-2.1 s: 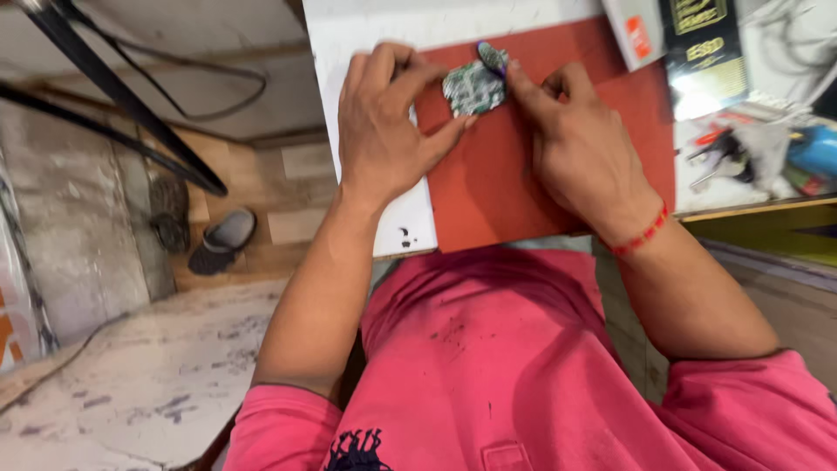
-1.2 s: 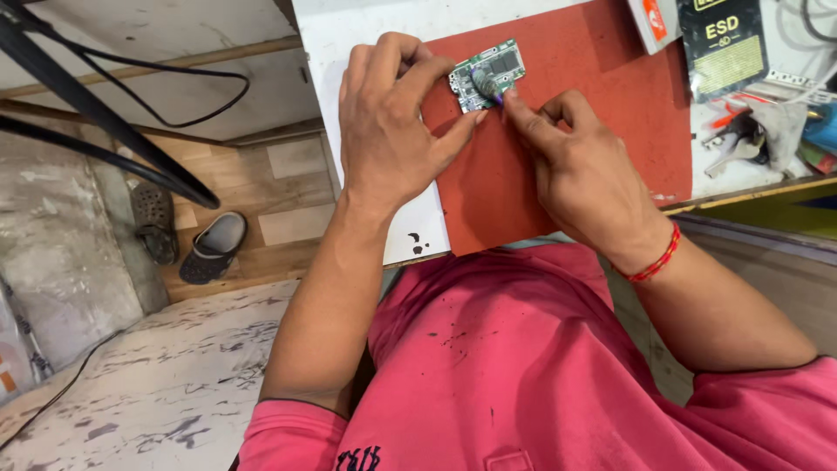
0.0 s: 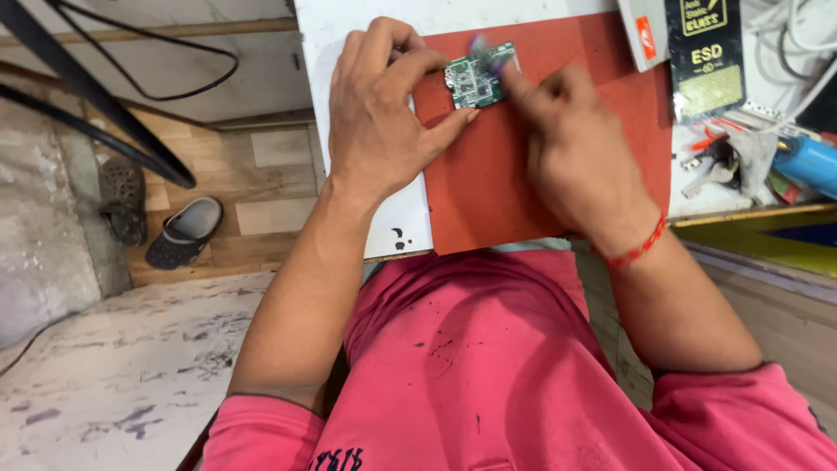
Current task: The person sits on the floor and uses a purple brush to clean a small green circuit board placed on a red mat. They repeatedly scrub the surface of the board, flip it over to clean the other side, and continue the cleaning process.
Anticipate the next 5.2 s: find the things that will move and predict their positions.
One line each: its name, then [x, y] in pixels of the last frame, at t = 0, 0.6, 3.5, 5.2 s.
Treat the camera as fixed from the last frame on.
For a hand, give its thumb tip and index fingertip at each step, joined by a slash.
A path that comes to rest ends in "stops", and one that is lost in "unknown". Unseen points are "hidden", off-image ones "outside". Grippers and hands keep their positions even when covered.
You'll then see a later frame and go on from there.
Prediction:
small green circuit board: [480, 76] [484, 65] [478, 101] hidden
purple toothbrush: [496, 64] [508, 38] hidden [459, 90]
left hand: [467, 115]/[440, 69] [465, 113]/[441, 68] [467, 124]/[424, 78] unknown
right hand: [552, 128]/[511, 73] [555, 109]/[519, 54] [564, 141]/[525, 100] [508, 125]/[460, 78]

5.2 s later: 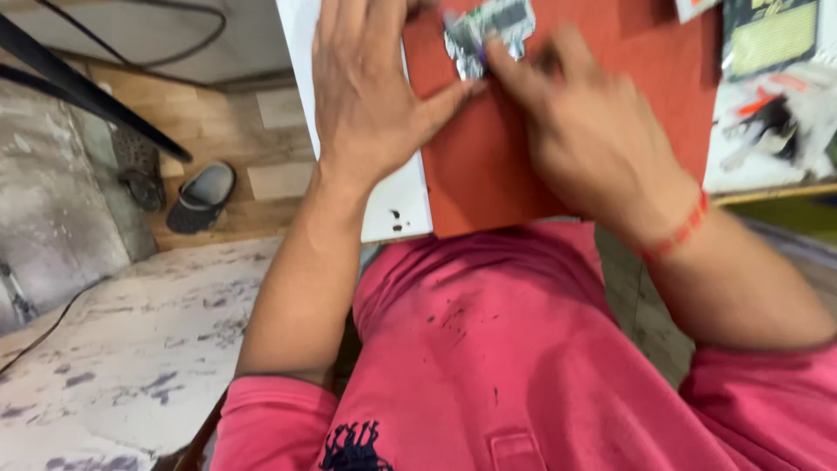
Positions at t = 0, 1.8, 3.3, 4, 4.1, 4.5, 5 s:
small green circuit board: hidden [474, 11] [472, 37] [468, 1] outside [472, 15] outside
purple toothbrush: [479, 50] [443, 50] [420, 29] [464, 50] [449, 70] [439, 69] [453, 9]
right hand: [533, 92]/[480, 35] outside [496, 75]/outside [496, 50]/outside [495, 49]/outside [497, 50]/outside [522, 43]/outside

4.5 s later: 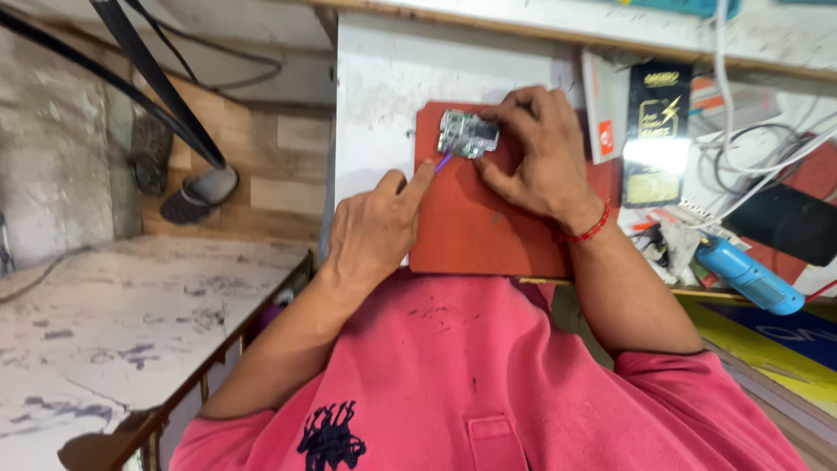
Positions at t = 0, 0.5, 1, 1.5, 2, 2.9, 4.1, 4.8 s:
purple toothbrush: [441, 162] [457, 129] [456, 144] [460, 138] [457, 139] [454, 142] [441, 132] [446, 148]
left hand: [406, 198]/[427, 160] [421, 169]/[450, 134] [421, 183]/[449, 143] [430, 177]/[453, 141] [427, 195]/[457, 148] [424, 185]/[451, 145] [429, 178]/[439, 145] [418, 182]/[437, 144]
right hand: [482, 157]/[486, 115] [499, 160]/[501, 108] [492, 144]/[494, 98] [482, 160]/[474, 108] [465, 154]/[461, 123] [498, 148]/[509, 104] [494, 142]/[498, 111] [493, 142]/[498, 111]

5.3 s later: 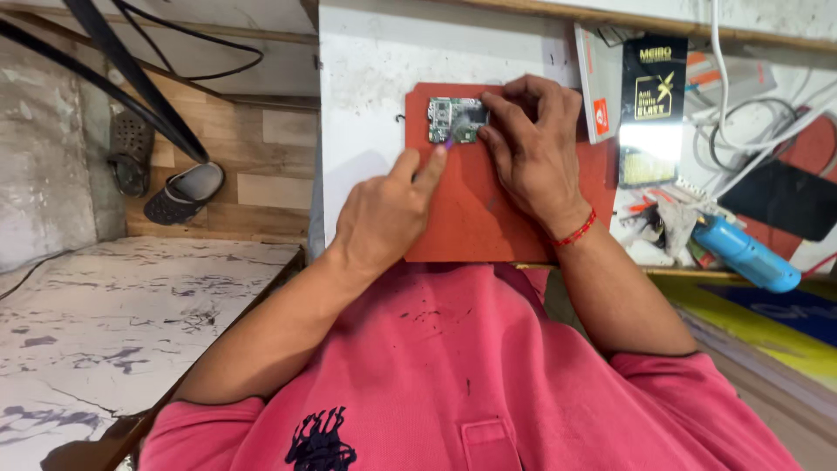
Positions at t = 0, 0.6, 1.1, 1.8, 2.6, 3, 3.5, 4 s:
purple toothbrush: [449, 143] [427, 129] [430, 135] [429, 139] [430, 158] [438, 137] [453, 128] [475, 153]
left hand: [409, 181]/[434, 147] [411, 169]/[428, 137] [403, 171]/[428, 137] [399, 180]/[425, 146] [426, 159]/[439, 131] [429, 148]/[448, 125] [454, 122]/[466, 102] [449, 131]/[454, 113]
right hand: [484, 134]/[485, 100] [481, 137]/[482, 105] [480, 135]/[478, 103] [477, 133]/[476, 103] [452, 172]/[459, 162] [449, 187]/[452, 171] [470, 169]/[463, 147] [497, 197]/[476, 150]

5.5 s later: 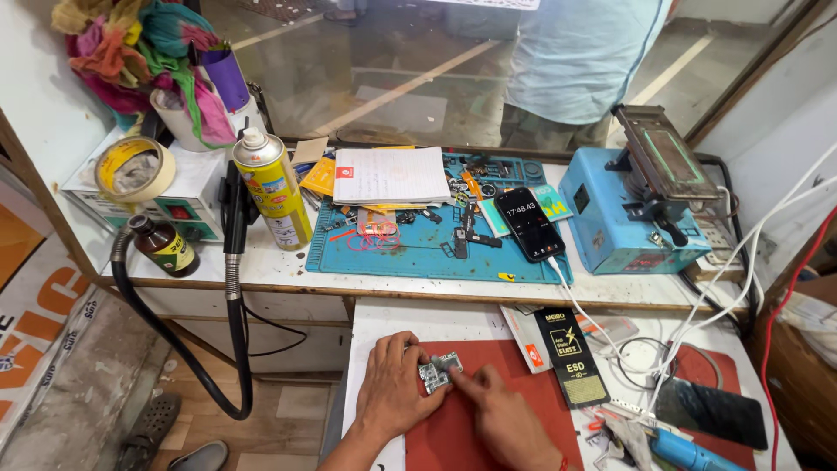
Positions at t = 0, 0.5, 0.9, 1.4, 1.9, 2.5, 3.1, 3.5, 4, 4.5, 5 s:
left hand: [442, 390]/[421, 361] [438, 389]/[423, 357] [441, 385]/[425, 351] [442, 393]/[424, 368] [439, 395]/[427, 367] [435, 395]/[424, 369] [436, 390]/[423, 362] [440, 385]/[427, 353] [439, 386]/[426, 354] [432, 388]/[417, 359] [423, 393]/[406, 363]
right hand: [486, 396]/[455, 360] [487, 403]/[459, 375] [490, 407]/[462, 372] [484, 410]/[456, 379] [479, 413]/[454, 381] [478, 406]/[450, 375] [484, 410]/[455, 375] [484, 406]/[464, 367] [482, 410]/[461, 372] [475, 410]/[446, 375] [466, 397]/[448, 367]

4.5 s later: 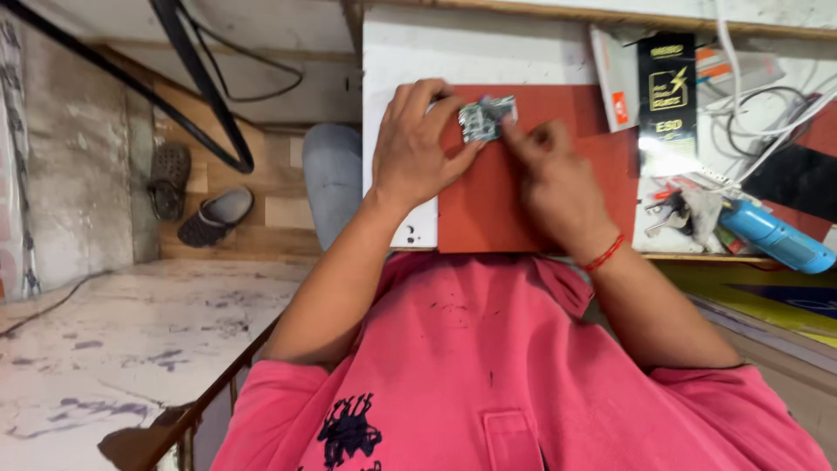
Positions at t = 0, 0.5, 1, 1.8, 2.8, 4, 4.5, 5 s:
purple toothbrush: [501, 118] [497, 125] [495, 134] [481, 132] [516, 124] [492, 117] stops
right hand: [529, 172]/[499, 126] [520, 156]/[504, 116] [537, 176]/[504, 135] [524, 172]/[487, 137] [558, 166]/[529, 121] [538, 170]/[501, 137] [521, 170]/[484, 135] [524, 166]/[483, 137]

